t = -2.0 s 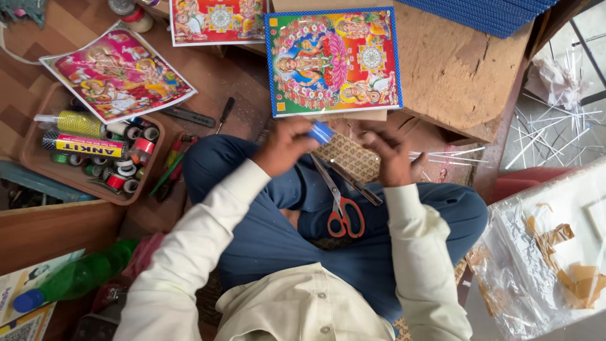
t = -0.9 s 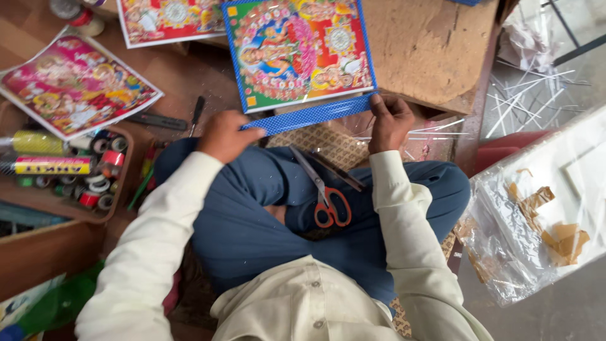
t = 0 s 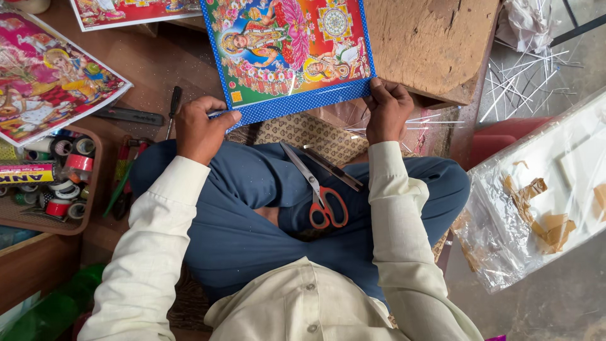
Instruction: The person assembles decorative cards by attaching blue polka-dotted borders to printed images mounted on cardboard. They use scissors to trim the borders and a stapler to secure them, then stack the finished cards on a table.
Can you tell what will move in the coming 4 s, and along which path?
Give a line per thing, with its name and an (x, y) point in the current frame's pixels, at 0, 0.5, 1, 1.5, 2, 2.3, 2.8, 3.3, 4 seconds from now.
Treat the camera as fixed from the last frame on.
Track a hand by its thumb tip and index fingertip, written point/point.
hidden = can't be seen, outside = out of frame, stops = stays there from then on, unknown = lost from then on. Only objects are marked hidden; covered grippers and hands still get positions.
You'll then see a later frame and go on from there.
roll of blue polka-dot tape: (214, 116) (218, 117) (216, 113) (217, 112) (219, 111) (224, 117) (231, 126) (238, 136) (240, 140)
left hand: (237, 115)/(224, 109) (242, 119)/(225, 114) (237, 109)/(228, 105) (237, 108)/(228, 104) (238, 108)/(233, 109) (236, 109)/(233, 108) (235, 110)/(235, 107) (247, 118)/(249, 117) (250, 116)/(251, 117)
right hand: (378, 78)/(376, 83) (380, 80)/(378, 84) (379, 79)/(380, 85) (378, 80)/(379, 85) (378, 79)/(381, 82) (371, 77)/(374, 75) (347, 77)/(379, 78) (251, 130)/(263, 120) (306, 217)/(314, 195)

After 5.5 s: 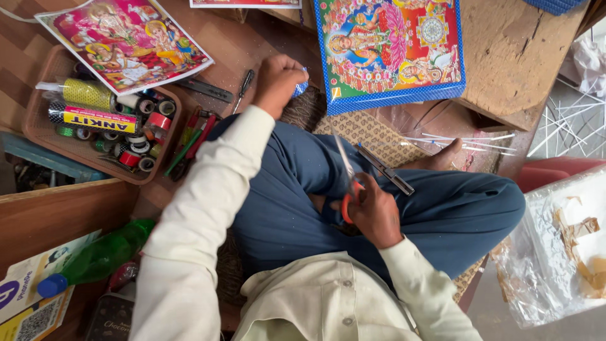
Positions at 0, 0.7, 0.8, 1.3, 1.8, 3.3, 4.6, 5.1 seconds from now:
deity picture card with blue dotted border: (389, 44) (389, 44) (389, 44) (395, 43) (425, 60) (444, 40) (449, 53) (454, 51)
roll of blue polka-dot tape: (299, 87) hidden hidden hidden (286, 84) (286, 84) hidden hidden
orange-handled scissors: (352, 184) (367, 204) stops
left hand: (305, 75)/(302, 74) (265, 76)/(287, 47) (266, 70)/(274, 53) (293, 50)/(288, 42) (364, 81)/(358, 84) outside outside/(337, 3) outside
right hand: (348, 202)/(356, 178) (375, 113)/(368, 107) (369, 99)/(358, 96) (340, 103)/(340, 100) (378, 131)/(374, 120) (557, 21)/(544, 28) (547, 49)/(538, 46) (565, 31)/(552, 34)

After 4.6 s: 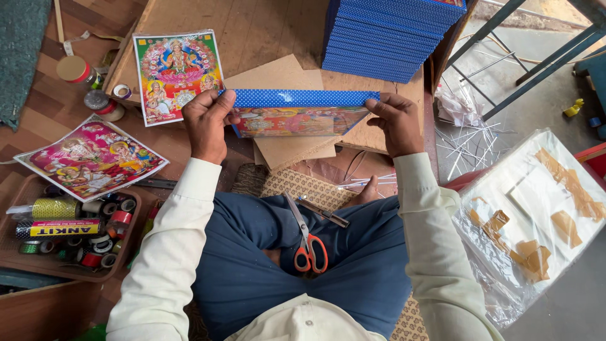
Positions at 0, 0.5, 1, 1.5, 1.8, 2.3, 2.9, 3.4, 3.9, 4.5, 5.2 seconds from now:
deity picture card with blue dotted border: (299, 114) (305, 112) (303, 113) (307, 94) (308, 91) (295, 92) (294, 91) (308, 89) (303, 90) (306, 92) (322, 134)
left hand: (229, 91)/(233, 102) (232, 91)/(236, 96) (234, 91)/(233, 101) (240, 60)/(238, 75) (240, 57)/(240, 71) (243, 59)/(238, 74) (244, 56)/(243, 61) (310, 78)/(309, 68) (255, 71)/(246, 63) (248, 55)/(243, 50) (262, 75)/(260, 77)
right hand: (374, 101)/(370, 101) (380, 90)/(375, 93) (378, 89)/(375, 96) (378, 65)/(376, 75) (376, 65)/(378, 74) (348, 76)/(352, 60) (311, 73)/(311, 64) (315, 78)/(314, 70) (364, 72)/(368, 65) (370, 67)/(378, 53) (379, 148)/(385, 138)

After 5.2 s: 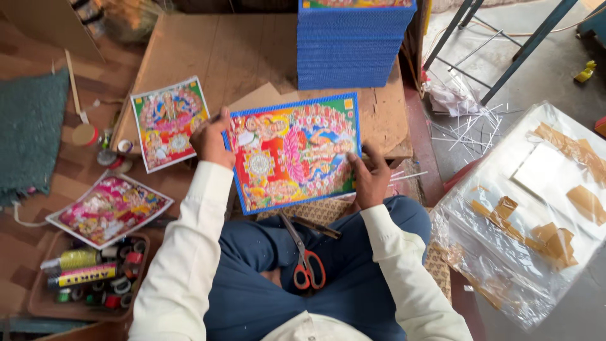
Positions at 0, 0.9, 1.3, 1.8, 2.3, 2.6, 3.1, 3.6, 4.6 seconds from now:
deity picture card with blue dotted border: (295, 152) (311, 137) (310, 104) outside outside outside outside outside outside
small bunch of blue-bordered cards: (356, 6) (356, 6) (356, 6) (356, 6) (356, 6) outside outside outside outside
left hand: (225, 110)/(226, 112) (268, 111)/(267, 108) (302, 139)/(290, 114) outside (318, 8)/outside (313, 3)/outside outside (314, 11)/outside outside
right hand: (352, 156)/(359, 144) (388, 147)/(357, 158) (393, 128)/(385, 130) outside (396, 1)/outside (398, 7)/outside outside (395, 14)/outside outside

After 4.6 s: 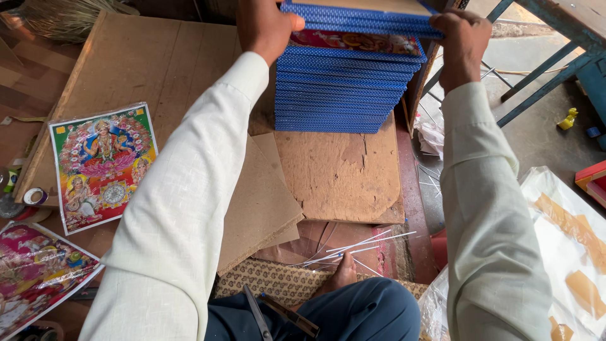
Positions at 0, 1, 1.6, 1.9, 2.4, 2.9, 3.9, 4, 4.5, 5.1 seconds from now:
deity picture card with blue dotted border: (360, 3) (352, 19) (333, 2) stops
orange-handled scissors: (261, 322) (261, 322) (261, 322) (261, 322) (278, 336) (286, 339) (332, 183) (327, 182) (323, 180) (335, 195)
metal stapler: (290, 316) (290, 316) (290, 316) (290, 316) (264, 325) (271, 321) (317, 170) (339, 183) (337, 193) (337, 193)
green and red deity print: (106, 167) (106, 167) (106, 167) (106, 167) (90, 167) (83, 172) outside outside outside hidden
pink deity print: (38, 275) (38, 275) (38, 275) (38, 275) (38, 275) (38, 275) (41, 263) (41, 262) outside hidden
small bunch of blue-bordered cards: (362, 21) (352, 55) (328, 26) stops
left hand: (301, 20)/(290, 12) (294, 60)/(286, 51) (199, 249)/(189, 230) (132, 238)/(142, 237) (29, 223)/(48, 224) (36, 228)/(36, 219) outside outside outside outside
right hand: (439, 20)/(437, 13) (415, 57)/(417, 59) (366, 179)/(369, 172) (289, 273)/(289, 261) outside/(244, 318) outside/(257, 307) (309, 173)/(313, 159) (308, 175)/(313, 156) (315, 207)/(318, 198) (406, 300)/(412, 290)

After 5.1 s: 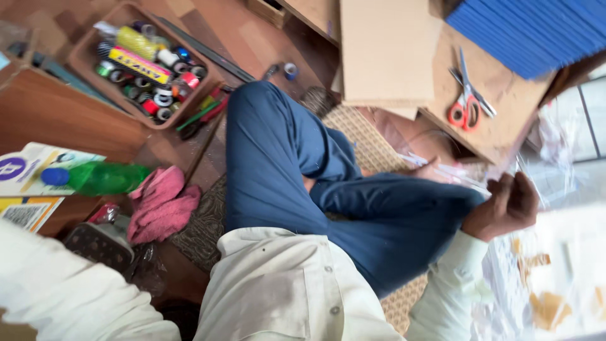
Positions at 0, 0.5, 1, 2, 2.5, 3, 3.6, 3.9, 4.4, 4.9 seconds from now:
left hand: (256, 31)/(248, 17) (320, 1)/outside unknown
right hand: (506, 176)/(513, 174) (401, 271)/(418, 260) (379, 278)/(397, 269) (407, 227)/(421, 223) outside outside unknown

